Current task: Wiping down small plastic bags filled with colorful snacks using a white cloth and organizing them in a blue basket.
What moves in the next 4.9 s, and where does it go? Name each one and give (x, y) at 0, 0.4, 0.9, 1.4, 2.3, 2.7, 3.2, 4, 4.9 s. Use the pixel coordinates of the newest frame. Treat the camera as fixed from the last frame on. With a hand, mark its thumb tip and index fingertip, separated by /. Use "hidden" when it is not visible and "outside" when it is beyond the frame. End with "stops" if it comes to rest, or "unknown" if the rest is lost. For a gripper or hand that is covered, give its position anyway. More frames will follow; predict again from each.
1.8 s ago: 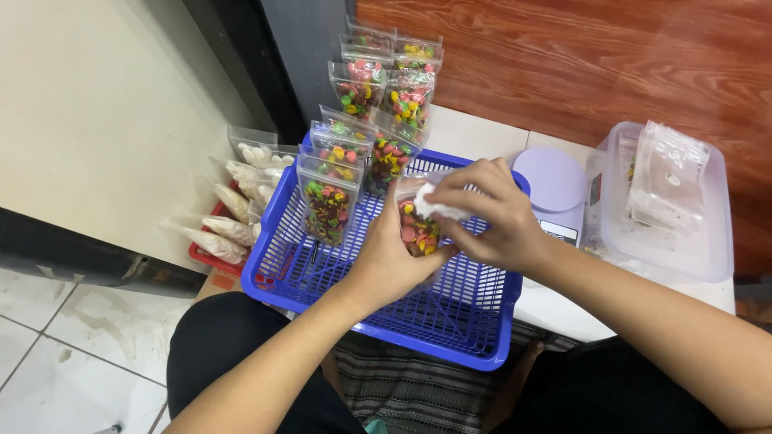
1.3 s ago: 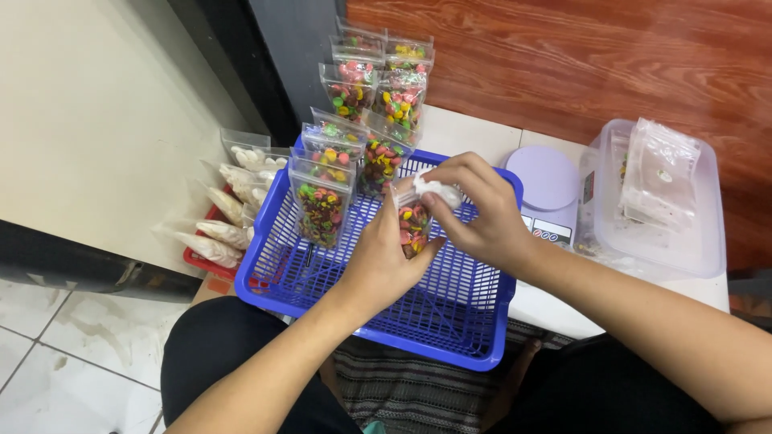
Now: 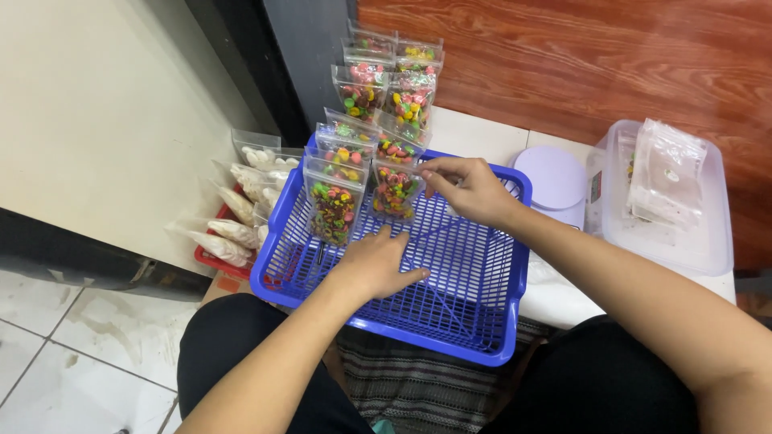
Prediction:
white cloth: (454, 205) (447, 209) hidden hidden hidden hidden (544, 91) (519, 198) (439, 206)
clear bag of colorful snacks: (410, 106) (410, 106) (410, 106) (405, 101) (414, 124) (414, 124) (477, 93) (425, 246) (423, 233)
left hand: (427, 272)/(403, 236) (422, 257)/(397, 219) (442, 328)/(436, 273) (428, 327)/(424, 270) (416, 314)/(410, 262) (415, 306)/(411, 259) (448, 255)/(440, 202) (420, 208)/(423, 202) (446, 255)/(437, 191)
right hand: (427, 174)/(412, 170) (422, 181)/(409, 162) (458, 131)/(451, 119) (431, 99)/(421, 71) (430, 101)/(454, 104) (445, 107)/(450, 99) (515, 63)/(523, 53) (502, 156)/(489, 166) (448, 227)/(435, 210)

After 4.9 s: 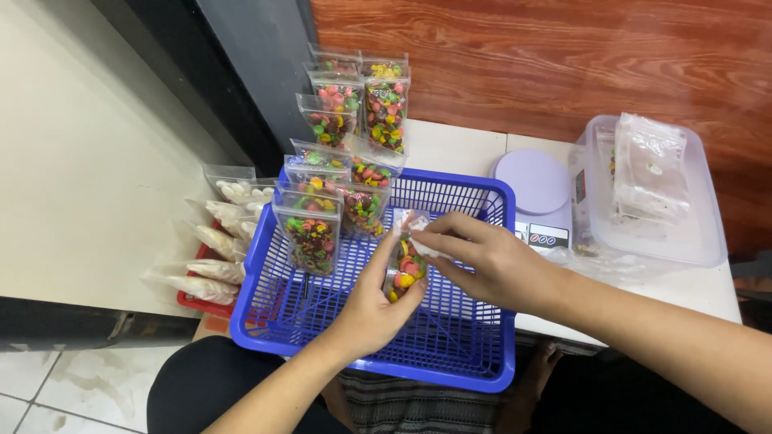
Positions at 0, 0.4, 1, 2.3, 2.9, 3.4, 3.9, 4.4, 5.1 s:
white cloth: (419, 235) (433, 246) (438, 236) (436, 232) (402, 303) (416, 307) (435, 253) (445, 233) (468, 200)
clear bag of colorful snacks: (407, 262) (416, 263) (412, 262) (413, 267) (415, 244) (408, 243) (404, 247) (420, 255) (420, 250)
left hand: (432, 285)/(415, 217) (437, 282)/(427, 214) (433, 285)/(418, 211) (403, 265)/(398, 231) (379, 212)/(422, 201) (404, 226)/(416, 214) (419, 247)/(412, 217) (443, 301)/(431, 229) (447, 296)/(427, 220)
right hand: (430, 256)/(415, 240) (437, 260)/(418, 242) (438, 244)/(421, 227) (440, 238)/(419, 224) (416, 298)/(393, 303) (424, 301)/(407, 301) (434, 261)/(425, 249) (444, 242)/(440, 225) (465, 209)/(460, 187)

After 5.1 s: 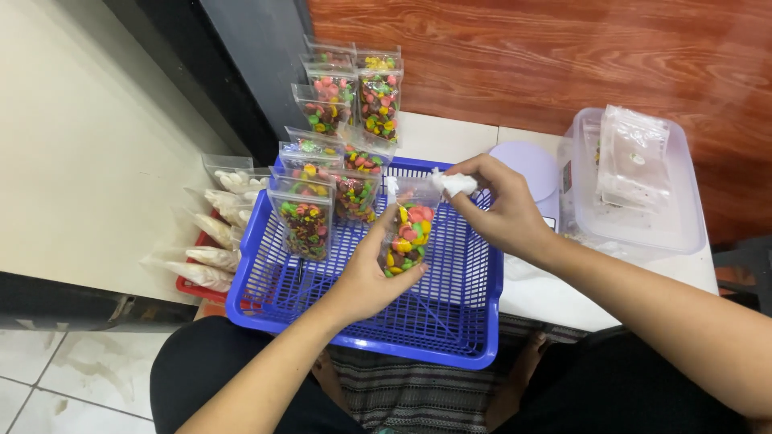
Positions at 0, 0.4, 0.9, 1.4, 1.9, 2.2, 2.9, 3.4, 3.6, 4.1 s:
white cloth: (455, 183) (454, 194) (433, 196) (428, 206) (421, 225) (423, 213) (441, 189) (429, 207) (410, 256) (413, 235)
clear bag of colorful snacks: (409, 231) (417, 226) (409, 241) (403, 234) (411, 245) (417, 249) (413, 239) (401, 235) (397, 230) (392, 225)
left hand: (432, 274)/(415, 202) (421, 239)/(379, 174) (424, 247)/(405, 192) (415, 244)/(393, 179) (431, 261)/(418, 195) (429, 251)/(416, 190) (424, 252)/(412, 187) (405, 226)/(406, 174) (398, 220)/(393, 175) (390, 212)/(387, 187)
right hand: (452, 192)/(446, 170) (457, 197)/(452, 183) (439, 214)/(431, 162) (426, 214)/(427, 188) (412, 234)/(415, 220) (419, 219)/(420, 205) (439, 196)/(443, 185) (425, 214)/(423, 202) (407, 262)/(402, 254) (406, 247)/(403, 228)

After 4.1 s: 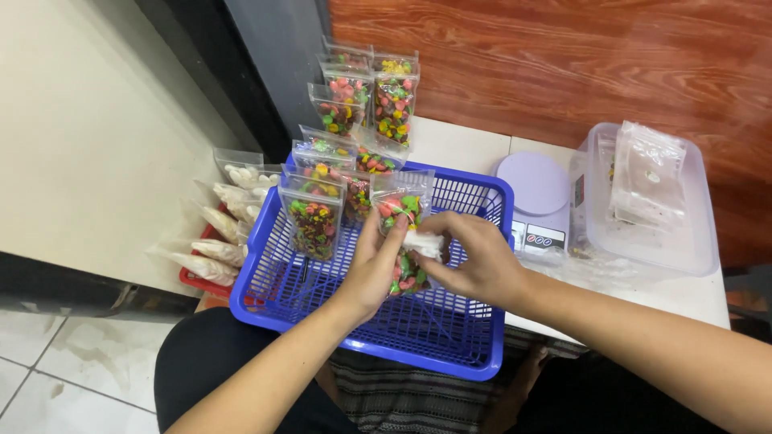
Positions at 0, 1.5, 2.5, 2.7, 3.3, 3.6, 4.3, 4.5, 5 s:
white cloth: (423, 244) (482, 212) (427, 211) (413, 218) (413, 217) (427, 214) (462, 158) (472, 141) (499, 98)
clear bag of colorful snacks: (402, 231) (417, 256) (364, 227) (362, 225) (353, 223) (360, 220) stops
clear bag of colorful snacks: (394, 108) (394, 108) (394, 108) (394, 108) (394, 108) (394, 108) (394, 108) (392, 108) (434, 94)
left hand: (401, 219)/(398, 193) (448, 290)/(427, 230) (319, 240)/(311, 179) (295, 231)/(298, 180) (299, 232)/(295, 170) (305, 235)/(302, 172) (378, 255)/(375, 238) (376, 254)/(374, 239) (388, 244)/(383, 224)
right hand: (416, 255)/(414, 236) (475, 199)/(457, 180) (401, 213)/(389, 207) (392, 208)/(383, 203) (389, 216)/(380, 190) (396, 210)/(391, 189) (409, 72)/(425, 74) (412, 68)/(418, 77) (475, 77)/(472, 76)

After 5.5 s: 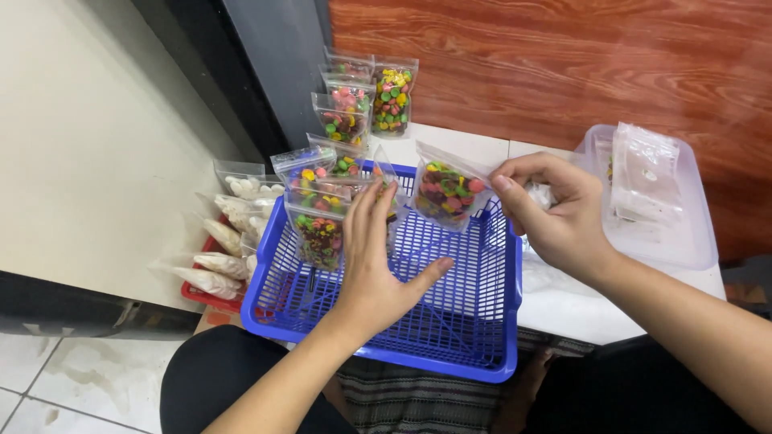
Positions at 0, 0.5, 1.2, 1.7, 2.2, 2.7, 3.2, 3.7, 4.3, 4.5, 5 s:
white cloth: (539, 194) (521, 215) (453, 210) (441, 233) (458, 213) (469, 198) (419, 266) (406, 281) (433, 239) (420, 305) (417, 257)
clear bag of colorful snacks: (449, 190) (435, 245) (433, 268) (435, 268) (434, 255) (421, 260) (410, 271) (412, 266) (403, 248) (388, 241) (413, 275)
left hand: (453, 260)/(395, 181) (459, 275)/(435, 224) (458, 279)/(443, 232) (456, 286)/(438, 223) (449, 272)/(434, 211) (435, 256)/(407, 187) (402, 210)/(421, 181) (384, 203)/(431, 196) (362, 184)/(396, 194) (346, 197)/(413, 196) (400, 221)/(423, 197)
right hand: (496, 178)/(492, 178) (492, 205)/(486, 190) (459, 217)/(459, 205) (447, 239)/(450, 228) (453, 218)/(466, 209) (467, 199)/(481, 190) (417, 273)/(418, 265) (411, 288)/(407, 280) (431, 253)/(432, 248) (420, 304)/(418, 302) (422, 264)/(422, 257)

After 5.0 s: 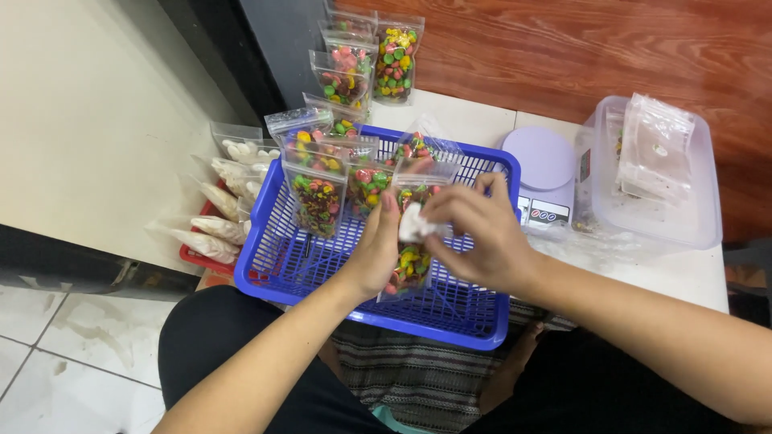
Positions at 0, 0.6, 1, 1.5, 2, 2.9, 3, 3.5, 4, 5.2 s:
white cloth: (417, 223) (437, 200) (484, 155) (439, 205) (455, 184) (388, 284) (394, 274) (414, 247) (513, 152) (510, 154)
clear bag of colorful snacks: (411, 239) (424, 234) (413, 227) (415, 245) (425, 244) (396, 210) (407, 212) (400, 219) (440, 253) (461, 170)
left hand: (401, 182)/(427, 162) (455, 228)/(454, 203) (425, 201)/(410, 167) (392, 207)/(436, 186) (435, 218)/(444, 169) (357, 165)/(421, 171) (380, 165)/(435, 177) (357, 163)/(440, 177) (459, 279)/(461, 256) (436, 269)/(423, 252)
right hand: (423, 230)/(423, 223) (432, 207)/(444, 199) (482, 151)/(482, 147) (432, 204)/(431, 192) (451, 181)/(459, 174) (397, 283)/(391, 281) (404, 272)/(396, 272) (426, 250)/(423, 249) (506, 160)/(517, 139) (489, 150)/(495, 149)

